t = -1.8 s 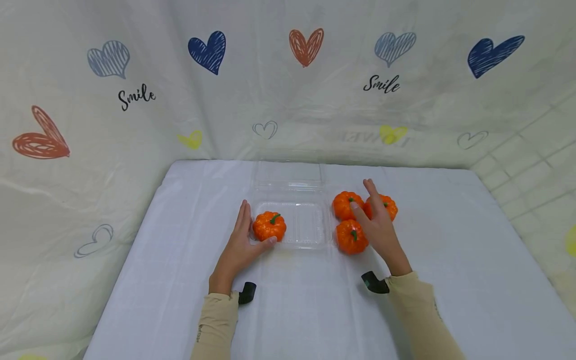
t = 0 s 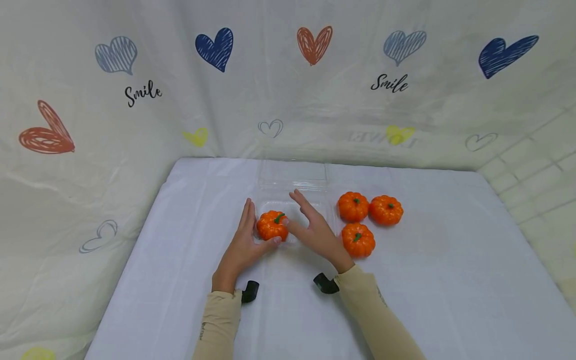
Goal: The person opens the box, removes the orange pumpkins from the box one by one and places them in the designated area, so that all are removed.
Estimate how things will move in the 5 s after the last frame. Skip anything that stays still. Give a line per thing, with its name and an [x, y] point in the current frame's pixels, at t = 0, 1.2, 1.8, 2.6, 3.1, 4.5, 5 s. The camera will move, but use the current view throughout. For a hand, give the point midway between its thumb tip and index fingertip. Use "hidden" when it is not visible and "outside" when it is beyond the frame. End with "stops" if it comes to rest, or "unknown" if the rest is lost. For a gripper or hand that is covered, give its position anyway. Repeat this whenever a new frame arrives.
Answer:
small orange pumpkin: [273, 226] [273, 226] [275, 226] [282, 213] [287, 207] [333, 206] [351, 208]
right hand: [294, 206] [283, 223] [285, 224] [292, 211] [298, 205] [345, 205] [364, 207]

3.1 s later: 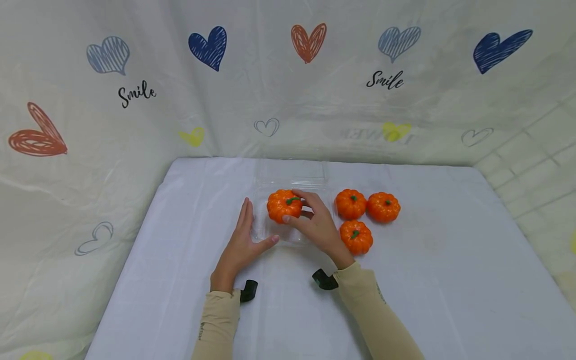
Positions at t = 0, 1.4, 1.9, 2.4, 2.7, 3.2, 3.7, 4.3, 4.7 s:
small orange pumpkin: [284, 206] [330, 204] [348, 206] [362, 210] [368, 214] [378, 218] [386, 224] [392, 233] [391, 235]
right hand: [294, 203] [342, 203] [361, 205] [375, 208] [382, 211] [393, 216] [402, 222] [406, 230] [405, 233]

